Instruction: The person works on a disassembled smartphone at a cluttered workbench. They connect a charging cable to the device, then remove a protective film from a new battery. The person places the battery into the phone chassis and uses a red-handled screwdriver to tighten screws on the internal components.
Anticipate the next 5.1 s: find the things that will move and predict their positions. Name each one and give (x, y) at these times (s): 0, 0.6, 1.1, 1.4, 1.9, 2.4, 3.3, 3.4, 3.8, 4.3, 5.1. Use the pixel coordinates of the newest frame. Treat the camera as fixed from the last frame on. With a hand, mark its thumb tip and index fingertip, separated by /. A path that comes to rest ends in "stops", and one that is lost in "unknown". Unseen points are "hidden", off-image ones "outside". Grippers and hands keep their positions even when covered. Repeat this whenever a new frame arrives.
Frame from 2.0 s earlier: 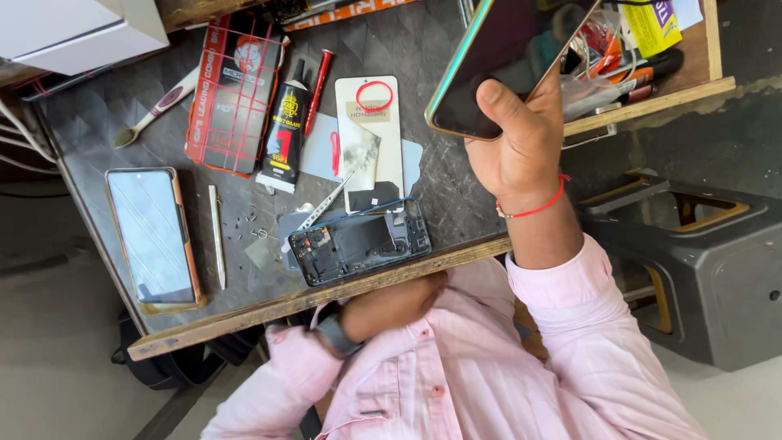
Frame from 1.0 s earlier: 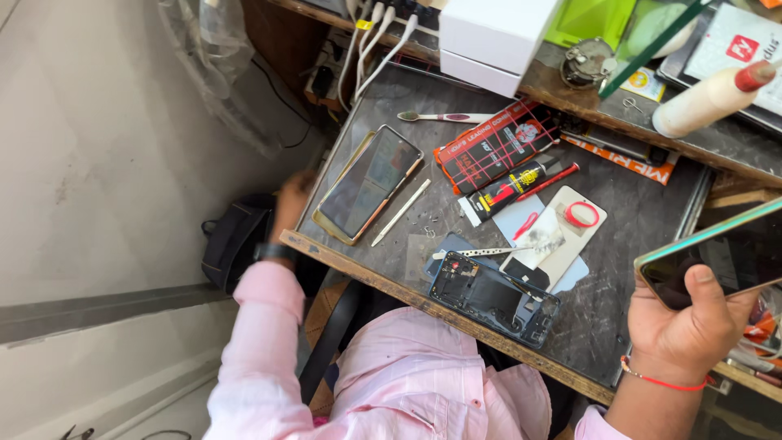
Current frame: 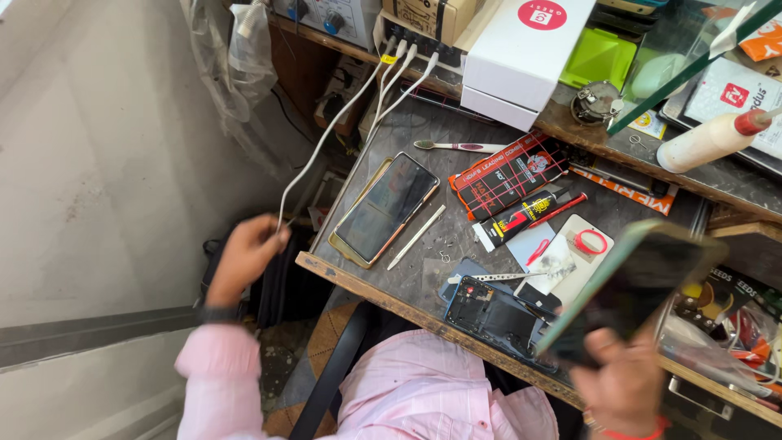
green-edged smartphone: (626, 296) (401, 301) (441, 295) (528, 280) (551, 284) (554, 279) (547, 290) (536, 296) (499, 301) (484, 292) (378, 202)
white charging cable with yellow tag: (299, 177) (377, 214) (378, 340) (364, 277) (394, 265) (389, 258) (388, 324) stops
smartphone in orange patterned case: (387, 207) (387, 207) (387, 207) (387, 207) (387, 207) (387, 207) (387, 207) (387, 207) (401, 174) (403, 200) (312, 153)
left hand: (288, 235)/(290, 235) (269, 348)/(268, 344) (143, 319)/(140, 306) (256, 287)/(281, 283) (492, 334)/(493, 323) (492, 331)/(488, 329) (447, 284)/(442, 270) (431, 249)/(415, 211) (398, 204)/(378, 163) (398, 196)/(393, 187) (303, 184)/(294, 166)
right hand: (593, 332)/(598, 294) (414, 337)/(395, 296) (448, 324)/(447, 282) (524, 310)/(521, 278) (560, 297)/(541, 269) (557, 295)/(548, 271) (527, 312)/(537, 277) (516, 318)/(524, 282) (486, 325)/(488, 296) (471, 315)/(472, 282) (379, 219)/(375, 205)

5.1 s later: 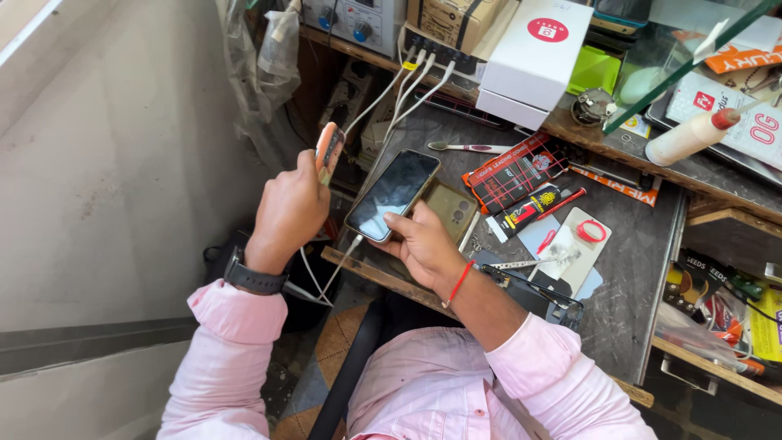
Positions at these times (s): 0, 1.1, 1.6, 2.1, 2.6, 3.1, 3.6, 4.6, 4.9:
green-edged smartphone: (393, 196) (387, 196) (387, 196) (387, 196) (387, 196) (394, 196) (409, 201) (415, 212) (409, 202)
smartphone in orange patterned case: (328, 155) (448, 217) (424, 145) (434, 135) (435, 134) (429, 156) stops
yellowed translucent phone case: (450, 214) (450, 214) (443, 237) (439, 237) (441, 230) (562, 263) (648, 258) (660, 267) (639, 263)
left hand: (320, 182)/(313, 165) (435, 255)/(442, 200) (414, 174)/(426, 122) (423, 161)/(436, 121) (425, 158)/(437, 128) (397, 223)/(369, 163) (391, 243)/(399, 183) (400, 243)/(399, 186) (435, 230)/(429, 175)
right hand: (390, 216)/(385, 204) (462, 216)/(448, 208) (398, 297)/(402, 280) (422, 296)/(420, 294) (444, 286)/(440, 282) (576, 335)/(576, 324) (625, 308)/(628, 306) (631, 314)/(633, 304) (612, 314)/(622, 299)

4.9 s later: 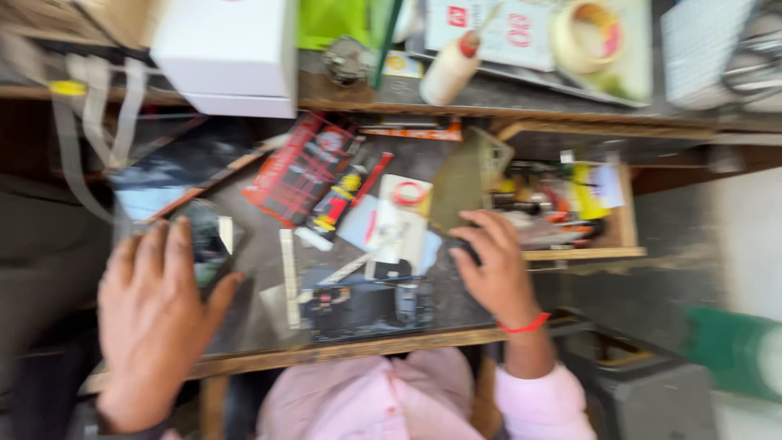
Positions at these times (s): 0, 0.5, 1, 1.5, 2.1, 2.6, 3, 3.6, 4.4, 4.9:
phone display assembly with red and black film: (303, 169) (321, 162) (324, 172) (350, 181) (403, 220) (404, 224) (394, 262) (384, 256) (389, 263) (395, 260)
left hand: (236, 275)/(181, 218) (324, 220)/(295, 155) (315, 217)/(298, 150) (330, 236)/(314, 160) (376, 269)/(356, 192) (361, 249)/(361, 204) (336, 227)/(348, 206) (344, 235)/(340, 215) (348, 235)/(334, 230) (322, 227)/(312, 219)
right hand: (457, 250)/(459, 233) (443, 270)/(444, 247) (436, 281)/(438, 260) (445, 260)/(436, 232) (449, 212)/(402, 194) (445, 221)/(394, 212) (412, 247)/(369, 253) (395, 278)/(368, 229) (399, 290)/(368, 230) (424, 272)/(368, 236)

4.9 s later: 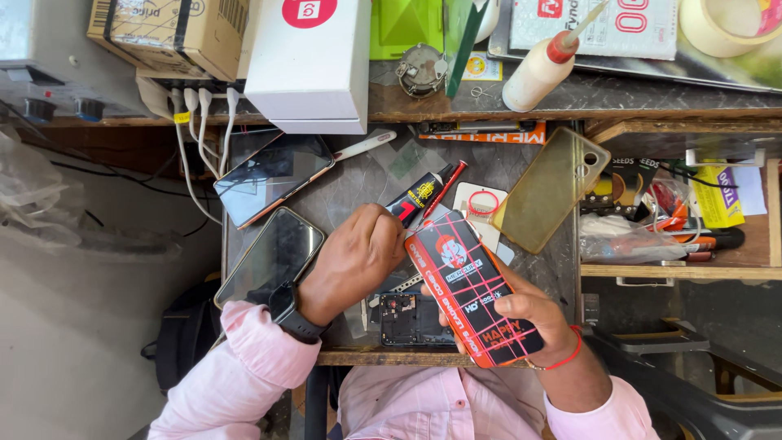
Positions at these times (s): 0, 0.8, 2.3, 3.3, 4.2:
phone display assembly with red and black film: (473, 290) (466, 293) (469, 262) (567, 241) (457, 285)
orange and white Happy Davie packet: hidden hidden (501, 236) (502, 267) (484, 273)
red rubber band: hidden hidden (472, 273) (458, 287) hidden
left hand: (402, 240)/(392, 235) (434, 275)/(430, 256) (453, 308)/(451, 294) (448, 306)/(447, 300) (446, 294)/(444, 280)
right hand: (504, 304)/(448, 250) (480, 317)/(441, 264) (504, 259)/(439, 238) (615, 247)/(561, 205) (498, 272)/(441, 259)

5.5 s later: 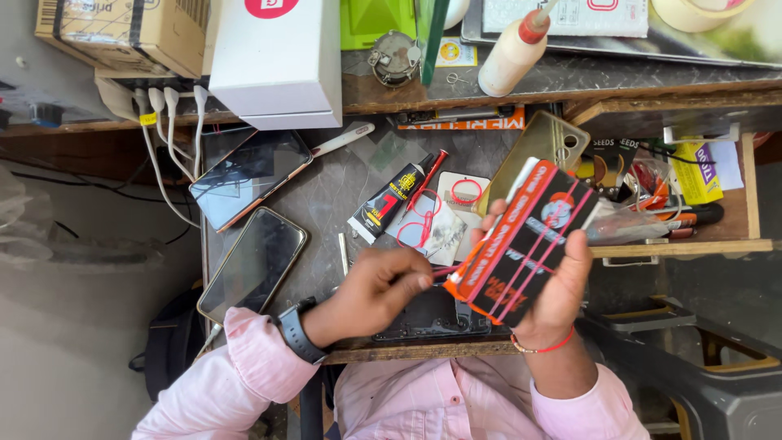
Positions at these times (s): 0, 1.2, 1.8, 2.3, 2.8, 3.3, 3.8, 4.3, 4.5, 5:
phone display assembly with red and black film: (529, 244) (507, 239) (503, 234) (520, 236) (454, 279) (439, 312) (517, 231) (441, 259) (430, 252) (434, 267)
orange and white Happy Davie packet: (495, 232) (483, 225) (479, 217) (500, 223) (419, 282) (411, 321) (503, 216) (437, 247) (455, 255) (462, 267)
red rubber band: (445, 271) (415, 225) (415, 225) hidden hidden hidden hidden hidden hidden hidden
red rubber band: hidden hidden hidden hidden hidden (417, 241) (405, 259) hidden hidden hidden
red rubber band: hidden hidden hidden hidden hidden hidden (524, 248) (453, 270) (438, 264) (443, 282)
left hand: (430, 286)/(429, 288) (414, 266)/(414, 246) (410, 278)/(423, 267) (402, 239)/(402, 217) (426, 275)/(437, 280) (407, 272)/(409, 279) (395, 263)/(399, 255) (423, 282)/(421, 254) (406, 268)/(416, 237) (412, 279)/(427, 235)
right hand: (583, 233)/(515, 197) (541, 226)/(514, 198) (532, 226)/(516, 196) (559, 229)/(542, 196) (465, 261)/(455, 227) (448, 286)/(433, 254) (540, 228)/(541, 192) (467, 251)/(452, 212) (482, 241)/(444, 230) (487, 227)/(456, 221)

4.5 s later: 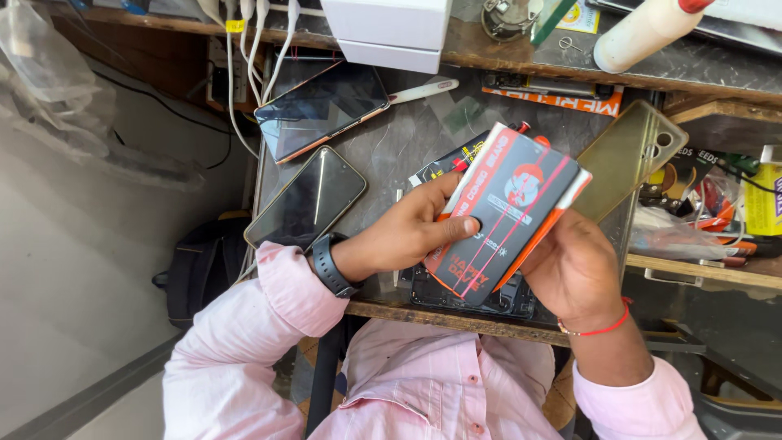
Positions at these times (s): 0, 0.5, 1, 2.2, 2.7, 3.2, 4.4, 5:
phone display assembly with red and black film: (506, 216) (508, 233) (423, 137) (467, 160) (445, 167) (468, 191) (503, 256) (497, 258)
orange and white Happy Davie packet: (528, 226) (534, 240) (456, 118) (490, 194) (556, 174) (569, 174) stops
red rubber band: (513, 230) (516, 249) (508, 217) hidden hidden hidden (493, 186) (493, 186)
left hand: (478, 227)/(491, 199) (481, 240)/(503, 199) (425, 171)/(417, 119) (460, 216)/(473, 145) (423, 196)/(483, 154) (432, 220)/(514, 185) (468, 281)/(505, 217) (465, 286)/(519, 224)
right hand: (571, 214)/(524, 197) (581, 200)/(545, 189) (511, 210)/(508, 210) (516, 202)/(496, 193) (591, 182)/(615, 128) (591, 183)/(621, 142) (517, 237)/(535, 197) (517, 238)/(531, 196)

